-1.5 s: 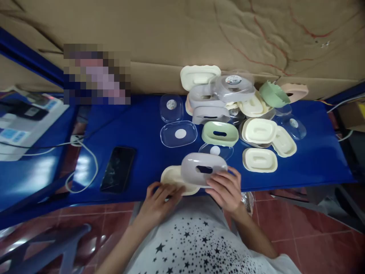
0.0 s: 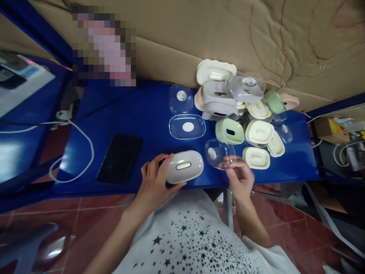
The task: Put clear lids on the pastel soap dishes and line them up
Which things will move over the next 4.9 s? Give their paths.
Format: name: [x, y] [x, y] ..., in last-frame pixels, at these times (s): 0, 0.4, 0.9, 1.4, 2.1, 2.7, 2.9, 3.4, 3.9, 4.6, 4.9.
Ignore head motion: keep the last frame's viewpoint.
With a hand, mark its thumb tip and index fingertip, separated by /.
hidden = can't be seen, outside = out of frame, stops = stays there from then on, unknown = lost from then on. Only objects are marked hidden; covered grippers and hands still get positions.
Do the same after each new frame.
lavender soap dish: [184, 167] [187, 166] [191, 168] [190, 167] [197, 162] [195, 160] [195, 160] [192, 159] [186, 159] [178, 157] [196, 170]
cream soap dish tray: [183, 165] [187, 164] [191, 166] hidden hidden hidden hidden hidden hidden hidden hidden
clear lid with sticker: [220, 154] [214, 176] [195, 158] [190, 165] [197, 161] [195, 159] [195, 159] [192, 157] [186, 157] [179, 156] [196, 168]
cream soap dish tray: [257, 158] [257, 158] [257, 158] [257, 158] [257, 158] [257, 158] [257, 158] [248, 156] stops
left hand: [181, 179]/[172, 155] [187, 178]/[177, 153] [192, 182]/[184, 156] [181, 180]/[184, 165] [189, 176]/[196, 159] [139, 147]/[114, 130] [142, 146]/[108, 126] [187, 172]/[193, 159] [182, 172]/[185, 156] [175, 171]/[176, 154] [173, 177]/[172, 151]
right hand: [223, 169]/[225, 166] [232, 171]/[239, 175] [216, 170]/[211, 159] [204, 180]/[191, 176] [225, 172]/[222, 162] [236, 166]/[231, 158] [235, 165]/[231, 158] [235, 164]/[239, 151] [214, 161]/[209, 150] [192, 147]/[185, 134] [196, 187]/[196, 165]

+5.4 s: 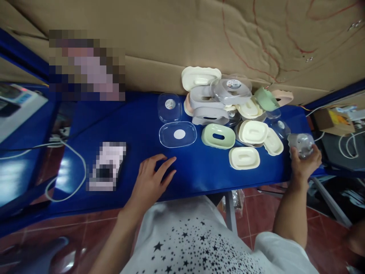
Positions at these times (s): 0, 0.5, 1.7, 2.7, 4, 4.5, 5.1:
clear lid with sticker: [301, 143] [307, 138] stops
green soap dish: [218, 137] [218, 137] [218, 137] [216, 162] [187, 167] [244, 167] [297, 153]
cream soap dish tray: [244, 158] [244, 158] [231, 164] [216, 161] hidden hidden hidden
clear lid with sticker: [178, 134] [175, 143] [160, 137] [170, 145] [188, 166] [246, 166] [299, 152]
left hand: [171, 170]/[175, 158] [176, 160]/[180, 153] [143, 133]/[147, 126] [177, 157]/[171, 140] [184, 182]/[188, 167] [181, 176]/[181, 155] [179, 169]/[184, 158]
right hand: [289, 144]/[306, 146] [301, 138]/[320, 136] [215, 179]/[221, 160] [227, 175]/[223, 164] [201, 180]/[199, 167] [242, 183]/[252, 173] [288, 159]/[306, 155]

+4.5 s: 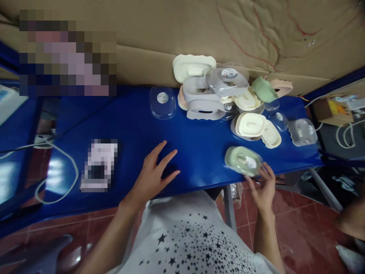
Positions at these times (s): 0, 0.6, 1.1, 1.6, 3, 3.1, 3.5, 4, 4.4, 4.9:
green soap dish: [244, 161] [298, 146] stops
clear lid with sticker: [245, 161] [300, 145] stops
lavender soap dish: [242, 135] [242, 135] [242, 135] [252, 174] [214, 163] [224, 155] [194, 158] [195, 155] [198, 157] [200, 158]
cream soap dish tray: [251, 124] [251, 124] [197, 158] [170, 145] [168, 156] [176, 160] [191, 158] [196, 156] hidden hidden
clear lid with sticker: [163, 101] [163, 101] [163, 101] [163, 101] [163, 101] [163, 101] [163, 101] [162, 105] [199, 154] [200, 157]
left hand: [178, 172]/[178, 151] [176, 164]/[181, 154] [181, 170]/[183, 154] [167, 161]/[171, 150] [168, 170]/[166, 157] [175, 172]/[172, 158] [193, 175]/[184, 145] [178, 124]/[168, 108] [191, 170]/[198, 162] [196, 174]/[197, 152]
right hand: [241, 177]/[251, 167] [288, 153]/[306, 148] [196, 173]/[189, 171] [258, 167]/[256, 161] [218, 176]/[215, 163] [224, 170]/[223, 157] [197, 173]/[187, 164] [205, 172]/[203, 157] [209, 169]/[216, 149] [212, 170]/[212, 155]

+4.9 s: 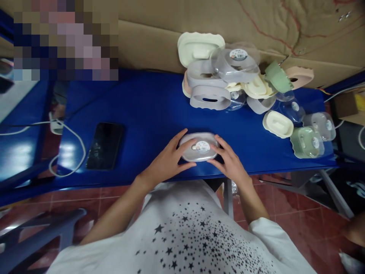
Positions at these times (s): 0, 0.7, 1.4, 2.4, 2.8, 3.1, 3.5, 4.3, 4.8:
lavender soap dish: [198, 148] [285, 151] [277, 147] stops
clear lid with sticker: [199, 146] [287, 149] [279, 146] stops
lavender soap dish: [210, 98] [210, 98] [210, 98] [213, 122] [188, 146] [190, 148] [191, 147] [181, 148] [179, 149]
cream soap dish tray: [278, 124] [278, 124] [266, 118] [174, 146] [188, 147] [191, 148] [191, 147] [181, 148] [180, 148]
clear lid with sticker: [236, 99] [236, 99] [236, 99] [236, 99] [236, 99] [236, 99] [234, 101] [241, 128] [217, 139]
left hand: [194, 164]/[196, 141] [189, 158]/[194, 145] [183, 157]/[188, 145] [166, 160]/[169, 153] [180, 163]/[186, 149] [180, 163]/[185, 155] [177, 161]/[183, 154] [171, 161]/[170, 154] [170, 161]/[170, 154]
right hand: [211, 161]/[211, 144] [256, 129]/[271, 119] [233, 122]/[241, 112] [217, 138]/[213, 130] [202, 160]/[190, 157] [203, 163]/[193, 158] [221, 120]/[229, 104] [228, 135]/[239, 126] [217, 151]/[225, 130]

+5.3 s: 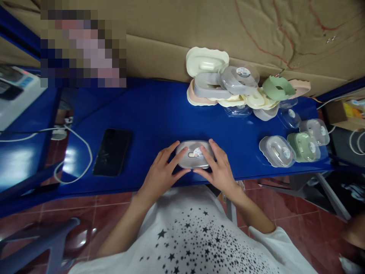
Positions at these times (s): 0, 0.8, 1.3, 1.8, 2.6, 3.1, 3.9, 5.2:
lavender soap dish: [194, 155] [248, 136] [260, 132] stops
clear lid with sticker: [195, 153] [249, 134] [261, 132] stops
lavender soap dish: [210, 85] [210, 85] [198, 109] [189, 154] [156, 163] [199, 145] [192, 151] [197, 158]
cream soap dish tray: [207, 61] [207, 61] [207, 61] [203, 63] [199, 145] [199, 145] [192, 151] hidden
clear lid with sticker: [241, 78] [241, 78] [241, 78] [241, 78] [241, 78] [241, 78] [241, 78] [199, 156]
left hand: [188, 168]/[188, 149] [187, 169]/[190, 151] [175, 166]/[174, 151] [178, 168]/[180, 158] [149, 181]/[148, 172] [192, 159]/[192, 151] [184, 166]/[188, 158] [189, 171]/[191, 158]
right hand: [195, 169]/[201, 145] [229, 151]/[246, 133] [192, 125]/[180, 114] [203, 82]/[202, 63] [194, 137]/[187, 128] [219, 149]/[216, 130] [213, 150]/[209, 137] [201, 173]/[194, 159]

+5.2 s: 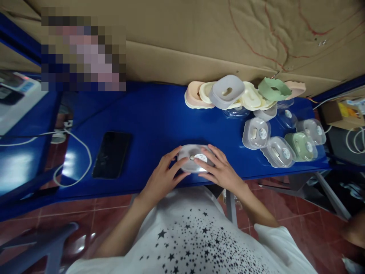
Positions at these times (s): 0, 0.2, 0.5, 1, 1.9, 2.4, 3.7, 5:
lavender soap dish: [196, 159] [194, 159] [192, 159] [149, 111] [145, 103] stops
clear lid with sticker: [197, 158] [195, 158] [193, 157] [149, 108] [145, 100] stops
lavender soap dish: [227, 91] [227, 91] [227, 91] [228, 90] [155, 137] [185, 147] [180, 153] [190, 157]
cream soap dish tray: [207, 92] [207, 92] [207, 92] [207, 92] [197, 115] [184, 147] [180, 153] hidden
clear lid with sticker: [236, 112] [236, 112] [236, 112] [236, 112] [236, 112] [236, 112] [236, 112] [189, 156]
left hand: [188, 173]/[189, 159] [190, 175]/[189, 159] [186, 173]/[185, 153] [169, 146]/[147, 121] [157, 161]/[148, 154] [178, 166]/[178, 158] [174, 166]/[172, 157] [183, 169]/[178, 147]
right hand: [200, 175]/[193, 160] [201, 174]/[192, 161] [197, 174]/[189, 161] [218, 111]/[220, 95] [198, 131]/[187, 127] [205, 157]/[200, 142] [205, 133]/[195, 128] [195, 172]/[188, 156]

